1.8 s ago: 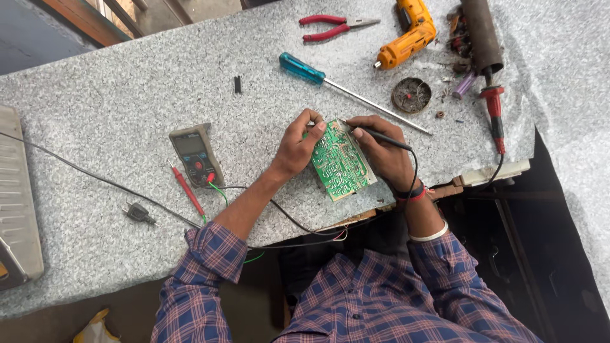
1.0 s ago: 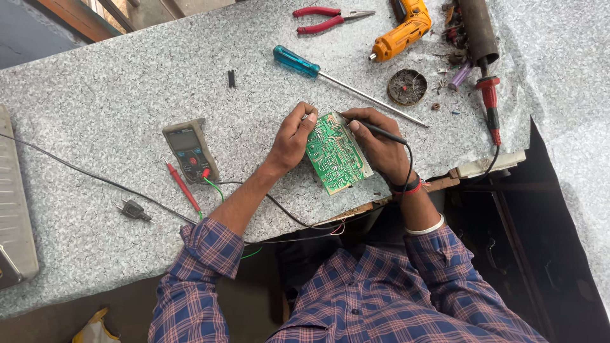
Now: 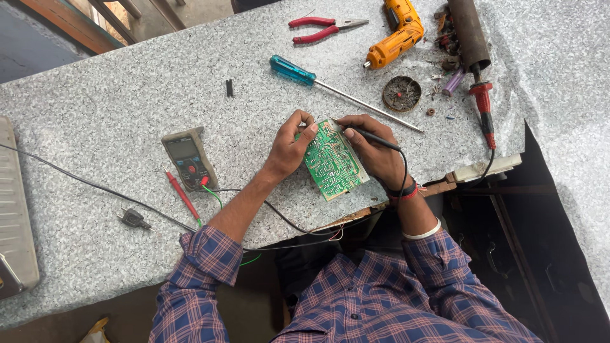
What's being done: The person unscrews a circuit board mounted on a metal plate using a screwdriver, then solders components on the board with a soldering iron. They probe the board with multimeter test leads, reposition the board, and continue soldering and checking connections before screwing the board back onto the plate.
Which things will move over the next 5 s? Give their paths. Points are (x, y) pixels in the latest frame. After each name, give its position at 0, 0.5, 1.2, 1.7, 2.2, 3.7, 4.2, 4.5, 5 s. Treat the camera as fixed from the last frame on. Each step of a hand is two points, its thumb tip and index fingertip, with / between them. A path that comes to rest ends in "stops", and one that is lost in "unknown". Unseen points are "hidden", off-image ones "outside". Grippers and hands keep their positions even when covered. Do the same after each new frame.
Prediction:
circuit board with metal heat sink: (334, 159) (333, 161) (334, 158) (333, 159) (333, 154) (323, 138) (323, 137) (326, 148) (326, 149)
left hand: (315, 126)/(313, 129) (316, 126)/(311, 132) (319, 125)/(311, 138) (319, 127)/(313, 138) (319, 130)/(317, 122) (322, 133)/(318, 115) (321, 134)/(318, 114) (325, 143)/(322, 124) (325, 144)/(321, 127)
right hand: (345, 132)/(339, 123) (346, 133)/(339, 123) (347, 131)/(341, 122) (346, 132)/(340, 123) (349, 130)/(343, 118) (354, 123)/(348, 108) (354, 121)/(347, 107) (351, 125)/(345, 113) (350, 128)/(344, 115)

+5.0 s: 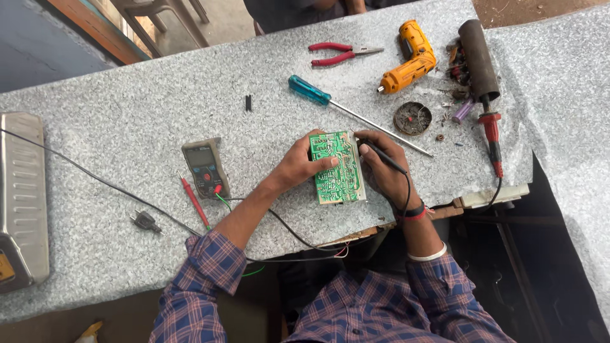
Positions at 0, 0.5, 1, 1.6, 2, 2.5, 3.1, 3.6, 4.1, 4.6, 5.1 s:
left hand: (336, 163)/(332, 146) (336, 162)/(333, 144) (337, 161)/(333, 144) (331, 159)/(335, 143) (330, 154)/(334, 135) (340, 171)/(344, 151) (344, 174)/(347, 153) (340, 170)/(342, 144) (337, 168)/(340, 146) (338, 170)/(342, 151) (336, 168)/(339, 153)
right hand: (361, 149)/(356, 136) (361, 150)/(356, 137) (361, 149)/(357, 137) (365, 146)/(369, 123) (362, 149)/(361, 136) (360, 150)/(358, 143) (361, 149)/(359, 148) (355, 161)/(356, 138) (353, 161)/(353, 139) (354, 162)/(354, 146) (353, 160)/(353, 145)

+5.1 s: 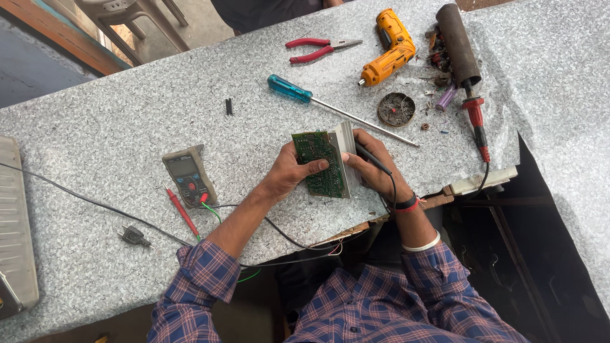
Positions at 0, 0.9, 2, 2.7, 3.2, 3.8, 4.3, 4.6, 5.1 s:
circuit board with metal heat sink: (324, 162) (329, 151) (327, 144) (337, 127) (335, 127) (332, 134) (334, 131) (312, 125) (317, 128)
black multimeter probe: (373, 158) (375, 158) (368, 159) (370, 166) (356, 169) (355, 174) (358, 169) (356, 167) (350, 175)
left hand: (324, 166)/(327, 151) (331, 165)/(302, 112) (333, 168)/(292, 114) (329, 166)/(295, 111) (325, 165)/(313, 123) (322, 165)/(314, 126) (327, 169)/(302, 112) (326, 166)/(307, 124) (319, 160)/(314, 145)
right hand: (340, 157)/(340, 141) (346, 149)/(343, 139) (344, 152)/(342, 137) (349, 152)/(350, 138) (338, 154)/(340, 144) (336, 159)/(339, 152) (342, 154)/(345, 142) (338, 158)/(343, 143) (334, 168)/(339, 154)

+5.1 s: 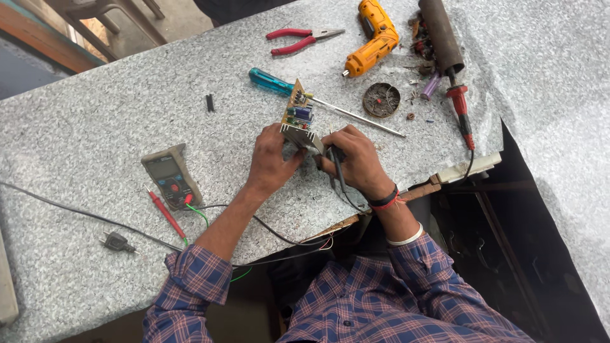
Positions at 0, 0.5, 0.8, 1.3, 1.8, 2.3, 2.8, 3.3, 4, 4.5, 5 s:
circuit board with metal heat sink: (300, 120) (323, 124) (328, 129) (298, 126) (323, 132) (317, 127) (315, 138) (315, 133) (309, 126) (311, 129) (326, 129)
black multimeter probe: (336, 167) (345, 167) (352, 172) (339, 166) (356, 171) (343, 169) (355, 173) (351, 168) (356, 161) (365, 152) (362, 163)
left hand: (304, 153)/(299, 138) (311, 155)/(301, 115) (316, 163)/(284, 103) (314, 162)/(291, 114) (315, 166)/(285, 108) (317, 168)/(292, 110) (317, 169)/(288, 107) (316, 166)/(285, 106) (295, 141)/(287, 108) (295, 137)/(277, 109) (306, 145)/(296, 128)
right hand: (320, 160)/(324, 145) (324, 151)/(324, 140) (331, 151)/(331, 141) (321, 160)/(323, 144) (331, 150)/(332, 140) (323, 160)/(323, 143) (329, 154)/(330, 144) (327, 152)/(326, 141) (341, 142)/(333, 132) (341, 131)/(342, 117) (333, 142)/(336, 137)

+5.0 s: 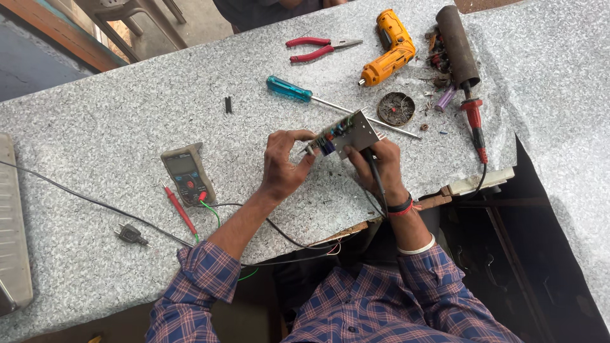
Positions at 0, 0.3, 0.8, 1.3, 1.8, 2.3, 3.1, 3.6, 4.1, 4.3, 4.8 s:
circuit board with metal heat sink: (340, 136) (347, 146) (319, 142) (317, 142) (325, 148) (320, 149) (328, 145) (318, 155) (321, 156) (328, 152) (327, 144)
black multimeter probe: (375, 171) (378, 178) (358, 170) (364, 171) (368, 173) (366, 175) (377, 162) (370, 167) (374, 168) (375, 166) (377, 158)
left hand: (319, 151)/(311, 134) (326, 164)/(310, 124) (325, 157)/(312, 128) (325, 156)/(313, 129) (330, 162)/(320, 131) (318, 159)/(314, 140) (316, 153)/(313, 129) (324, 171)/(313, 118) (326, 176)/(316, 120) (326, 180)/(316, 121) (323, 172)/(308, 120)
right hand: (346, 149)/(350, 145) (352, 150)/(356, 143) (334, 158)/(340, 147) (337, 157)/(343, 151) (340, 158)/(342, 150) (337, 164)/(342, 159) (353, 140)/(357, 126) (341, 154)/(345, 136) (344, 153)/(347, 139) (347, 149)/(351, 136) (347, 146)/(355, 128)

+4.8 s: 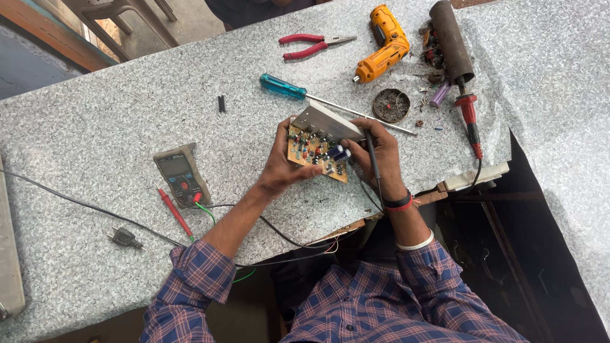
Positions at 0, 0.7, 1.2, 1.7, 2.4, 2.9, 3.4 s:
circuit board with metal heat sink: (322, 142) (339, 143) (341, 150) (308, 129) (324, 138) (310, 130) (305, 128)
black multimeter probe: (373, 155) (394, 155) (397, 160) (369, 152) (355, 148) (350, 143) (350, 143)
left hand: (319, 170)/(302, 118) (324, 181)/(311, 128) (330, 192)/(317, 138) (319, 159)/(286, 119) (310, 148)/(306, 135) (286, 136)/(289, 141) (291, 137)/(282, 128)
right hand: (342, 143)/(350, 125) (367, 128)/(377, 117) (370, 130)/(382, 121) (361, 137)/(371, 108) (354, 140)/(350, 119) (365, 126)/(358, 113) unknown

